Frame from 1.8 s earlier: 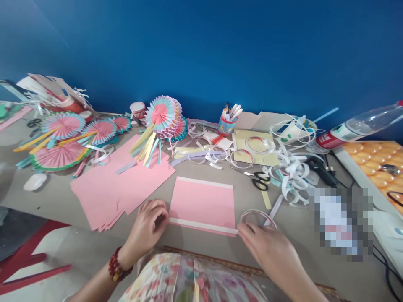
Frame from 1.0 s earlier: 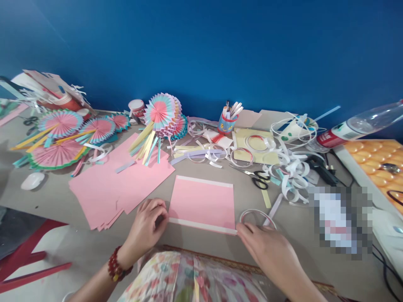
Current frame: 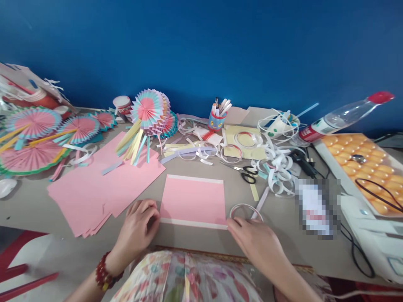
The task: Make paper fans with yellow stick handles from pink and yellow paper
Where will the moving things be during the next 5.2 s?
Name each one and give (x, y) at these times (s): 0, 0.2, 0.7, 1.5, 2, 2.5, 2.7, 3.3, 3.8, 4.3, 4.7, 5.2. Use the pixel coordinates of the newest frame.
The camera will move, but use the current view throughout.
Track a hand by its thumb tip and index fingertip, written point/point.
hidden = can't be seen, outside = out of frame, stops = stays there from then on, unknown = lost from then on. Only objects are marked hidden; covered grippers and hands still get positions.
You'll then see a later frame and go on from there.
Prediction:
roll of white double-sided tape: (246, 218) (246, 218) (246, 218) (245, 217) (245, 217) (245, 218) (246, 220) (248, 221) (250, 226) (258, 229) (254, 215) (278, 180)
left hand: (156, 216)/(156, 220) (156, 217)/(156, 220) (156, 217)/(156, 220) (155, 218)/(155, 218) (164, 216)/(173, 213) (218, 240)/(224, 233) (217, 240)/(224, 231) (213, 247)/(219, 238) (210, 255)/(221, 238) (211, 256)/(222, 237) (208, 254)/(221, 242) (212, 247)/(222, 243)
right hand: (239, 228)/(234, 228) (239, 228)/(233, 228) (238, 227)/(232, 227) (236, 227)/(231, 227) (237, 226)/(232, 226) (238, 227)/(231, 225) (235, 227)/(231, 226) (238, 231)/(233, 230) (241, 233)/(234, 238) (249, 237)/(240, 236) (257, 225)/(253, 215) (267, 187)/(263, 177)

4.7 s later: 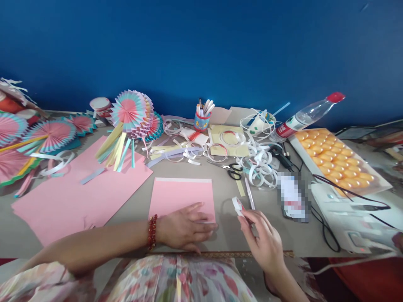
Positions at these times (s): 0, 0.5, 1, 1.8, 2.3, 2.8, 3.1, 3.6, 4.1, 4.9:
pink paper sheet with taped edges: (183, 201) (183, 201) (184, 203) (182, 201) (182, 199) (185, 205) (185, 205) (186, 199) (188, 195) (190, 203)
roll of white double-sided tape: (240, 210) (259, 174) (240, 170) stops
white tape backing strip: (183, 180) (183, 180) (186, 179) (184, 179) (181, 177) (184, 181) (188, 179) (187, 174) (188, 171) (187, 179)
left hand: (199, 254)/(211, 239) (202, 246)/(212, 241) (186, 205)/(190, 179) (165, 221)/(169, 190) (161, 216)/(161, 188) (154, 196)/(150, 173) (159, 174)/(158, 180) (158, 172)/(159, 176) (159, 173)/(156, 179) (156, 175)/(158, 176)
right hand: (243, 219)/(238, 210) (250, 182)/(246, 173) (205, 197)/(201, 180) (197, 221)/(194, 191) (193, 194)/(193, 173) (200, 182)/(200, 187) (203, 184)/(206, 188) (213, 174)/(214, 182) (214, 172)/(216, 179) (209, 177)/(205, 177)

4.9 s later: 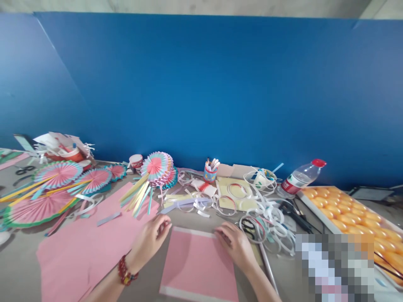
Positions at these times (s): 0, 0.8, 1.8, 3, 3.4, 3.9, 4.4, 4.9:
pink paper sheet with taped edges: (200, 264) (198, 273) (198, 279) (202, 267) (200, 275) (200, 244) (194, 275) (192, 280)
white tape backing strip: (197, 232) (202, 239) (217, 243) (213, 232) (218, 241) (237, 203) (286, 196) hidden
lavender paper strip: hidden hidden hidden hidden hidden (178, 205) (178, 205) (192, 200)
left hand: (169, 224)/(170, 225) (180, 239)/(182, 230) (175, 231)/(175, 237) (178, 234)/(179, 243) (177, 234)/(176, 243) (172, 223)/(170, 232) (168, 232)/(170, 227) (194, 202)/(192, 199)
right hand: (219, 232)/(215, 233) (218, 248)/(214, 243) (183, 235)/(180, 236) (183, 235)/(179, 237) (185, 232)/(183, 237) (257, 197)/(257, 197) (288, 196)/(287, 194) (236, 207)/(233, 209)

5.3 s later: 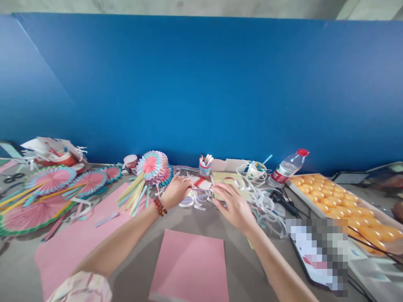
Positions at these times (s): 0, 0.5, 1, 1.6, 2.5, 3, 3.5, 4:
white card wound with red thread: (200, 182) (194, 180) (192, 186) (191, 185) (240, 139) (204, 137) (343, 93) (259, 127)
lavender paper strip: (195, 189) (180, 194) (175, 181) (180, 200) (182, 224) (178, 214) stops
left hand: (190, 187)/(191, 189) (173, 189)/(175, 193) (165, 179)/(166, 182) (171, 205)/(172, 210) (174, 219)/(176, 225) (208, 173)/(204, 157) (184, 173)/(184, 179) (205, 245)/(202, 240)
right hand: (217, 198)/(210, 188) (197, 192)/(193, 185) (203, 195)/(200, 191) (193, 197)/(191, 184) (254, 144)/(252, 144) (222, 141)/(220, 141) (333, 124)/(341, 121) (271, 136)/(272, 137)

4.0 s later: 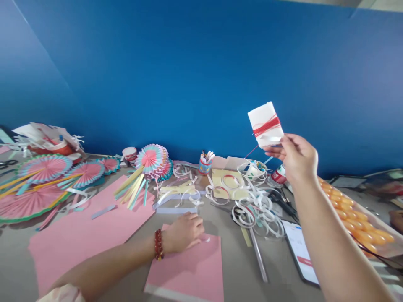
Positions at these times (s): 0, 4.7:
pink paper sheet with taped edges: (187, 264) (197, 251)
white card wound with red thread: (266, 126) (230, 178)
curled white paper scrap: (205, 239) (200, 213)
left hand: (202, 241)/(199, 237) (171, 256)/(182, 242)
right hand: (278, 136)/(279, 136) (228, 244)/(226, 248)

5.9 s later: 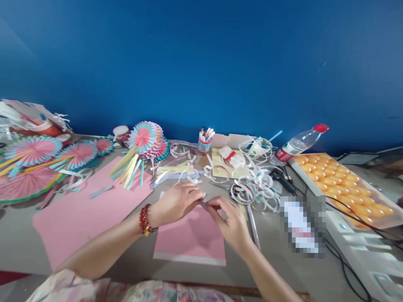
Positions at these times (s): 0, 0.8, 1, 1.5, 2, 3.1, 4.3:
lavender paper strip: (203, 204) (187, 218) (186, 218) (186, 211) (186, 207) stops
left hand: (199, 200)/(200, 202) (166, 210)/(165, 212) (163, 209)/(163, 213) (163, 202)/(165, 202) (162, 203)/(164, 201) (162, 203)/(165, 199) (163, 203)/(166, 199)
right hand: (211, 206)/(208, 207) (211, 220)/(206, 222) (210, 220)/(204, 221) (211, 212)/(205, 213) (212, 211)/(208, 209) (212, 208)/(209, 206) (212, 207)/(209, 205)

